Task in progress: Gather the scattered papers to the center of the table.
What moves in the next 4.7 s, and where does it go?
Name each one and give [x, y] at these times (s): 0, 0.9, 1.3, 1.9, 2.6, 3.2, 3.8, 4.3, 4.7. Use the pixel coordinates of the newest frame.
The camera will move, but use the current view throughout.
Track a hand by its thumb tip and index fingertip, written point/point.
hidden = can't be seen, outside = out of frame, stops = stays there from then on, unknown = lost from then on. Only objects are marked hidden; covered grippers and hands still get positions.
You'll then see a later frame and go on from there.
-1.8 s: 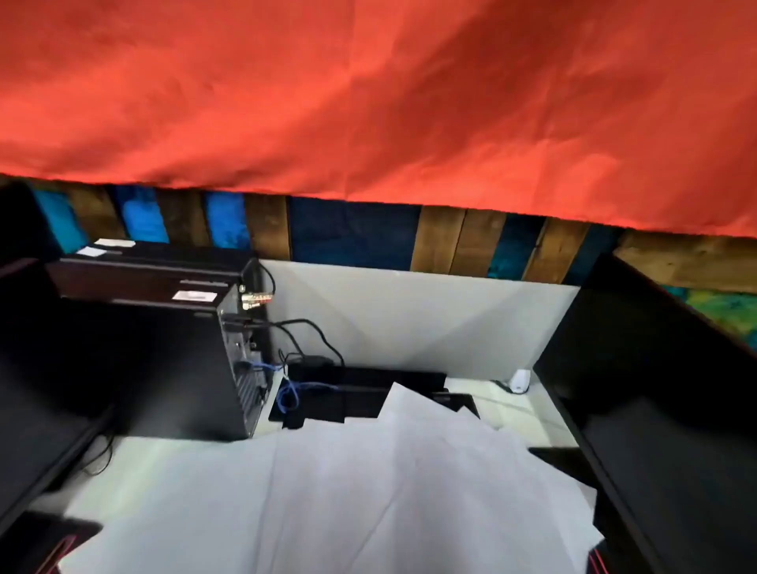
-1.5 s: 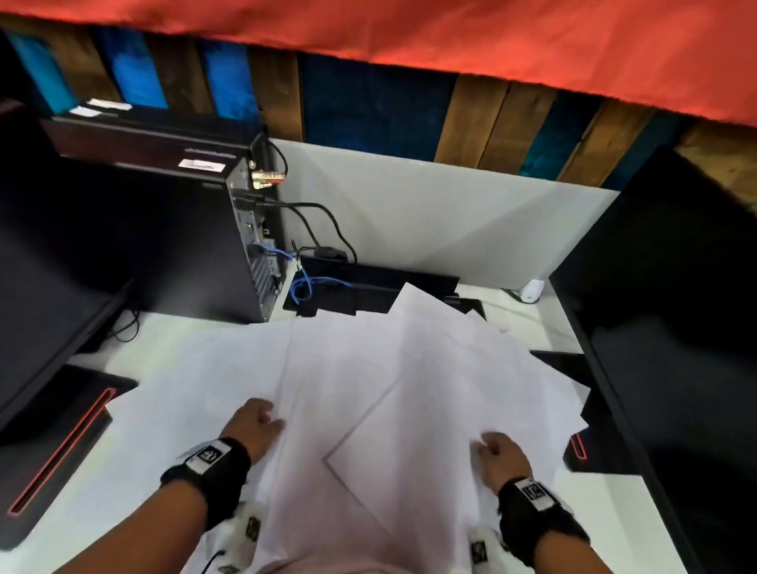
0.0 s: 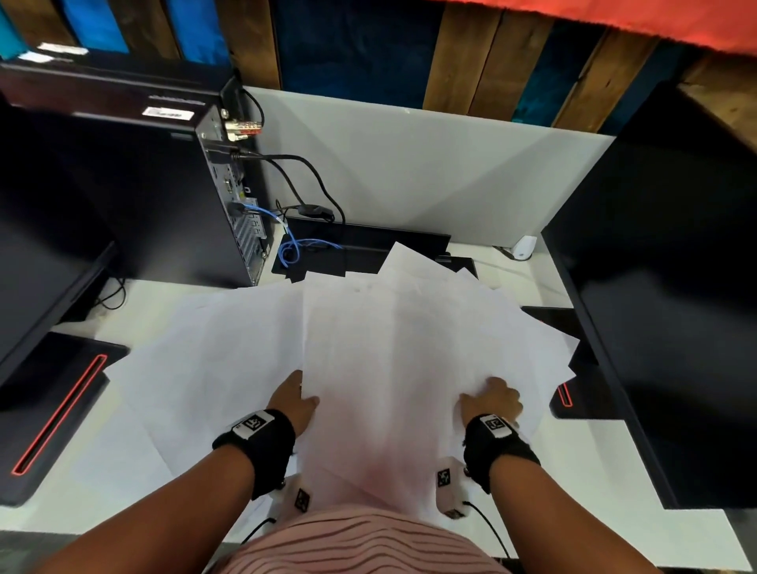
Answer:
pile of white paper sheets: [378, 391] [369, 389] [360, 391] [341, 394] [354, 392] [342, 386] stops
left hand: [316, 398]/[303, 377] [292, 381]/[284, 372] [204, 416]/[168, 386] [286, 378]/[269, 374] [267, 394]/[260, 382] [270, 385]/[261, 372] [285, 407]/[267, 383] [282, 401]/[256, 373] [278, 399]/[257, 376]
right hand: [461, 395]/[484, 380] [424, 413]/[436, 400] [424, 418]/[435, 405] [396, 383]/[412, 377] [482, 403]/[535, 407] [510, 313]/[517, 309] [426, 387]/[440, 376] [416, 393]/[437, 387] [475, 356]/[476, 355]

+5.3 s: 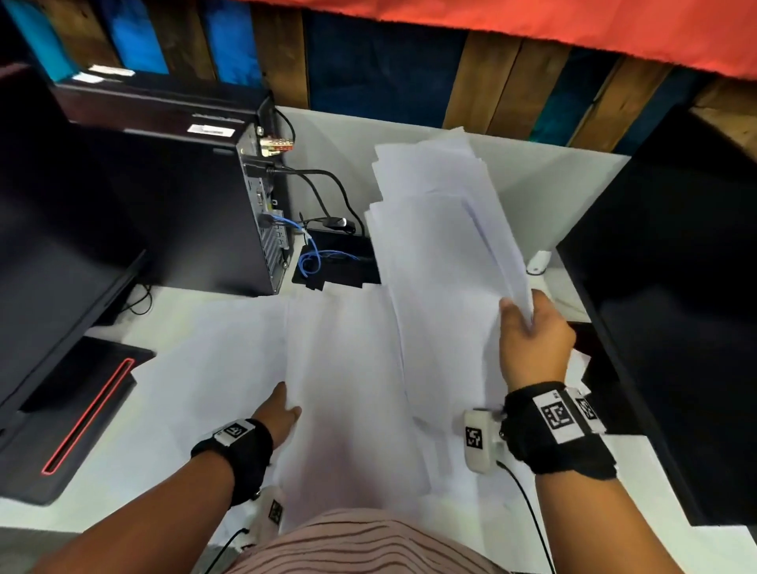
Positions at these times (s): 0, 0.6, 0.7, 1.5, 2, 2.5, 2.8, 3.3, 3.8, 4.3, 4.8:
pile of white paper sheets: [367, 396] [369, 388] [368, 397] [372, 408] [372, 403] [373, 404] [369, 401] [359, 400] [366, 399] [365, 402] [384, 383]
left hand: [298, 405]/[280, 381] [303, 392]/[283, 383] [306, 386]/[286, 384] [299, 409]/[275, 388] [299, 408]/[280, 390] [297, 406]/[286, 399] [304, 386]/[286, 387] [301, 410]/[282, 397] [300, 409]/[280, 393] [301, 408]/[280, 392] [302, 379]/[284, 383]
right hand: [509, 296]/[506, 294] [450, 335]/[454, 329] [425, 374]/[434, 368] [532, 413]/[549, 430] [558, 357]/[564, 358] [512, 315]/[514, 307] [427, 389]/[438, 376] [412, 386]/[434, 367] [466, 383]/[478, 390] [540, 301]/[543, 299] [454, 353]/[463, 347]

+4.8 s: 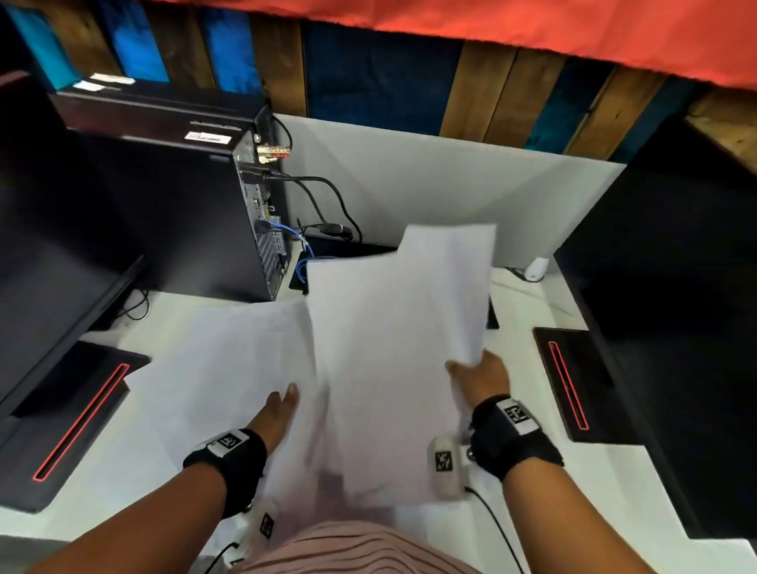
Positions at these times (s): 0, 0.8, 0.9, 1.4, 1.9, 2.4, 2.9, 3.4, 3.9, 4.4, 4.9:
pile of white paper sheets: [378, 391] [356, 408] [355, 410] [374, 388] [367, 411] [372, 408] [380, 409] [386, 406] [396, 408] [378, 406] [377, 405]
left hand: [296, 386]/[279, 390] [309, 396]/[281, 397] [310, 407]/[285, 394] [332, 378]/[328, 368] [197, 429]/[140, 430] [223, 408]/[210, 414] [244, 414]/[217, 376] [232, 307]/[218, 310] [333, 384]/[325, 373] [254, 397]/[229, 385] [322, 388]/[325, 391]
right hand: [449, 360]/[459, 355] [405, 390]/[426, 376] [405, 392]/[426, 381] [403, 399]/[421, 380] [442, 407]/[455, 397] [442, 407]/[452, 398] [446, 409]/[453, 398] [445, 410]/[451, 401] [452, 369]/[458, 387] [447, 406]/[453, 403] [412, 405]/[430, 402]

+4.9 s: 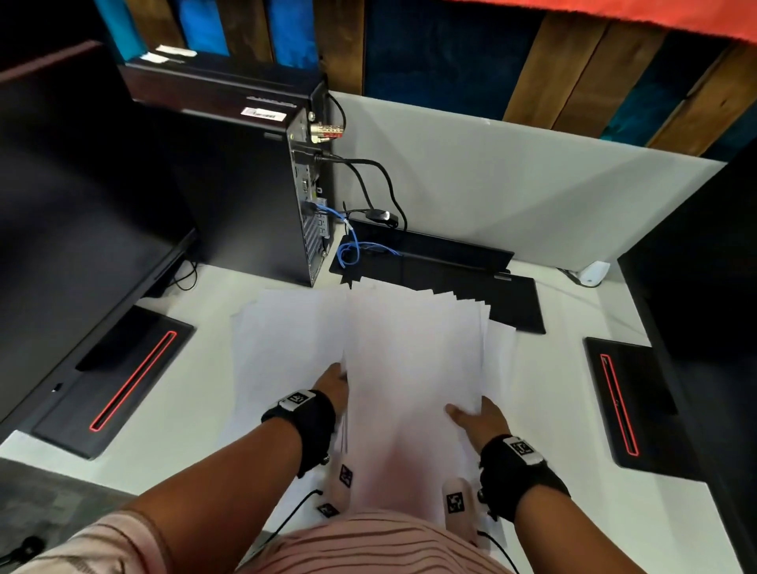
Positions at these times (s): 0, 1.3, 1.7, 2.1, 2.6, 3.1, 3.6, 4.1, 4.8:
pile of white paper sheets: [408, 400] [390, 398] [400, 397] [390, 406] [403, 406] [406, 401] [418, 390] [414, 411] [422, 417]
left hand: [355, 376]/[357, 380] [265, 309]/[258, 298] [288, 279]/[272, 262] [346, 394]/[308, 371] [311, 380]/[287, 367] [321, 385]/[314, 388] [335, 389]/[333, 390] [337, 391]/[333, 384] [354, 392]/[345, 398]
right hand: [445, 405]/[463, 403] [455, 414]/[477, 399] [462, 416]/[475, 403] [461, 399]/[476, 405] [478, 414]/[489, 405] [460, 400]/[487, 396] [463, 427]/[465, 409] [480, 402]/[496, 406] [505, 423]/[495, 425]

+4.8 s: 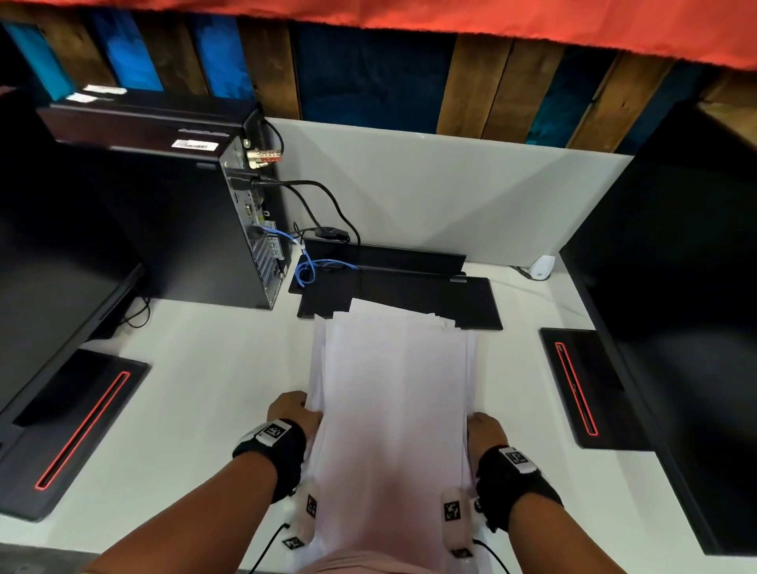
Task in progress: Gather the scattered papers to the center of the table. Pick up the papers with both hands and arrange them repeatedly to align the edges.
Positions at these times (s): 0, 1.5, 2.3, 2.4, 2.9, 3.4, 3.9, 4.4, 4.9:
pile of white paper sheets: [390, 426] [392, 335] [388, 301] [386, 303] [383, 321] [380, 329] [370, 329] [373, 324] [380, 330]
left hand: [320, 411]/[310, 417] [344, 358]/[329, 320] [345, 319]/[323, 279] [343, 318]/[320, 273] [346, 345]/[332, 297] [347, 353]/[335, 300] [347, 354]/[337, 304] [346, 353]/[340, 318] [347, 357]/[341, 309]
right hand: [471, 421]/[463, 425] [425, 361]/[448, 328] [438, 326]/[457, 297] [436, 312]/[467, 277] [447, 314]/[480, 280] [451, 312]/[464, 284] [362, 317]/[379, 277] [309, 341]/[318, 273] [334, 322]/[325, 266]

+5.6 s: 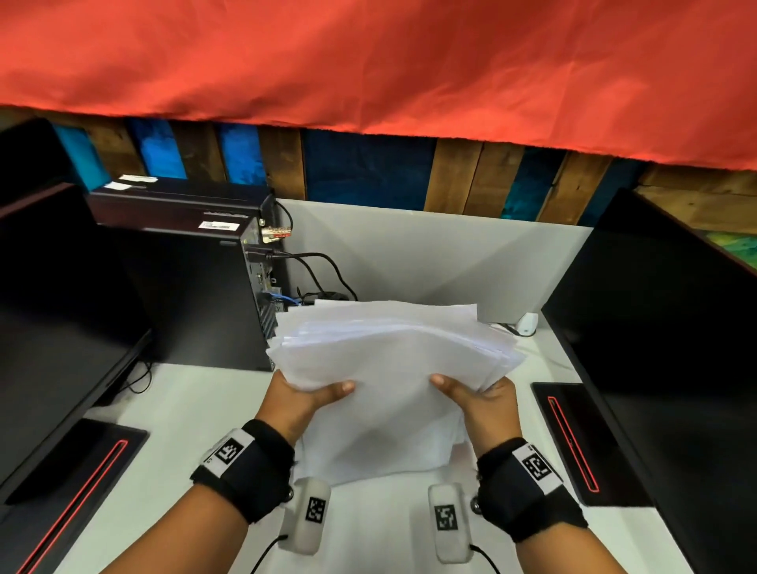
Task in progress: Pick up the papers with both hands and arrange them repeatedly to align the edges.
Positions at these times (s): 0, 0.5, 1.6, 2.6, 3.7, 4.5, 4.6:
pile of white paper sheets: [388, 381] [379, 382] [379, 393] [380, 400] [388, 388] [376, 382] [378, 388]
left hand: [354, 391]/[339, 351] [339, 343]/[325, 304] [329, 321]/[340, 323] [337, 329]/[324, 318] [347, 384]/[336, 338] stops
right hand: [436, 381]/[448, 355] [435, 367]/[455, 328] [463, 339]/[457, 317] [450, 369]/[461, 349] [430, 381]/[463, 343] [410, 368]/[440, 328] [413, 369]/[445, 323]

